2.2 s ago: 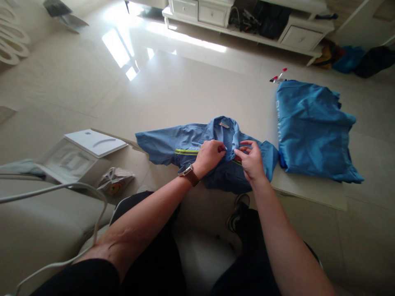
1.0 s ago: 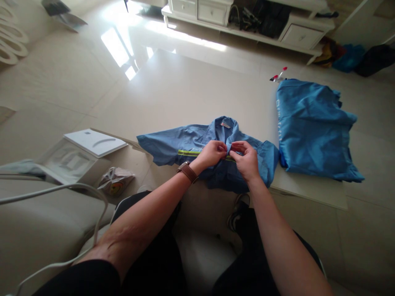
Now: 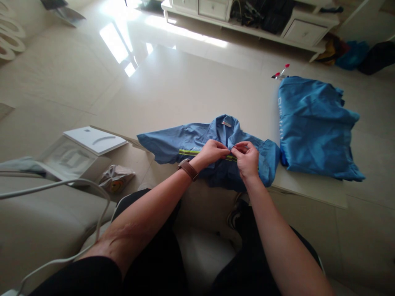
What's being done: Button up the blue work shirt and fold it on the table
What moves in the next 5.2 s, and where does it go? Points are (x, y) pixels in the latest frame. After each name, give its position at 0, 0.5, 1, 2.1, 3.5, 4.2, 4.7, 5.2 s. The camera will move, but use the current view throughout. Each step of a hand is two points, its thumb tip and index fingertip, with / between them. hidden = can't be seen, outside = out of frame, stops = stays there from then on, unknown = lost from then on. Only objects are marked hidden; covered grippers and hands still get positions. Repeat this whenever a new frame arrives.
left hand: (229, 152)/(229, 155) (229, 152)/(226, 147) (229, 151)/(225, 144) (225, 152)/(225, 140) (224, 153)/(224, 144) (225, 153)/(226, 142) (221, 156)/(227, 148) (218, 150)/(223, 145)
right hand: (230, 146)/(237, 145) (228, 146)/(236, 145) (228, 147)/(235, 145) (228, 151)/(229, 153) (230, 150)/(231, 150) (228, 149)/(230, 151) (223, 152)/(227, 153) (236, 150)/(234, 148)

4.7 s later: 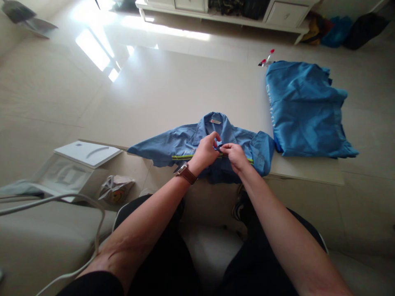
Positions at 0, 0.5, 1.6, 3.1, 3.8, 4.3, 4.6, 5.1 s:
blue work shirt with yellow stripe: (216, 167) (216, 164) (210, 147) (200, 113) (202, 125) (200, 122) (200, 129) (202, 133)
right hand: (217, 147)/(221, 148) (230, 143)/(228, 141) (285, 101)/(282, 99) (246, 124)/(233, 119) (235, 173)/(231, 155) (241, 166)/(238, 155) (237, 163)/(245, 168) (236, 158)/(233, 148)

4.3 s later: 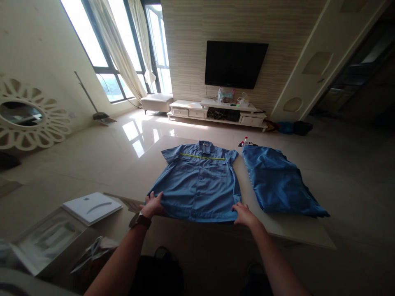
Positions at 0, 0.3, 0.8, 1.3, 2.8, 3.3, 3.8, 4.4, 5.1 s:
blue work shirt with yellow stripe: (199, 183) (198, 188) (200, 191) (200, 195) (199, 196) (199, 196) (199, 195) (195, 196) (195, 198)
right hand: (236, 225)/(231, 213) (230, 220)/(238, 226) (229, 214)/(226, 205) (227, 200)/(227, 196) (241, 195)/(244, 194) (242, 191)/(246, 191) (247, 187)/(246, 187) (220, 204)/(219, 195) (223, 210)/(220, 197)

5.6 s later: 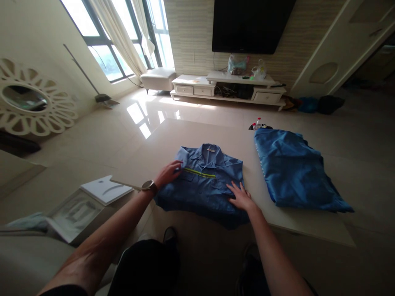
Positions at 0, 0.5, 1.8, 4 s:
left hand: (180, 171)/(181, 171) (182, 179)/(182, 170) (188, 168)/(189, 160) (149, 144)/(151, 141)
right hand: (230, 199)/(226, 186) (228, 201)/(227, 185) (226, 192)/(224, 173) (265, 159)/(261, 158)

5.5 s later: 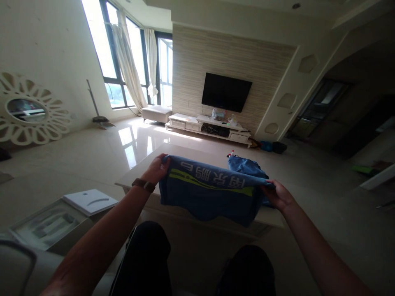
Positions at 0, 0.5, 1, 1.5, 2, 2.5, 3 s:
blue work shirt with yellow stripe: (213, 189) (259, 166) (251, 176) (250, 178) (251, 181) (238, 181) (200, 180)
stack of folded blue clothes: (246, 167) (246, 167) hidden hidden hidden (261, 185) (225, 180)
right hand: (266, 181)/(267, 179) (310, 163)/(315, 163) (241, 193)/(242, 195) (256, 212)/(258, 213) (269, 198)/(276, 202) (253, 204)/(256, 207) (217, 202)/(221, 204)

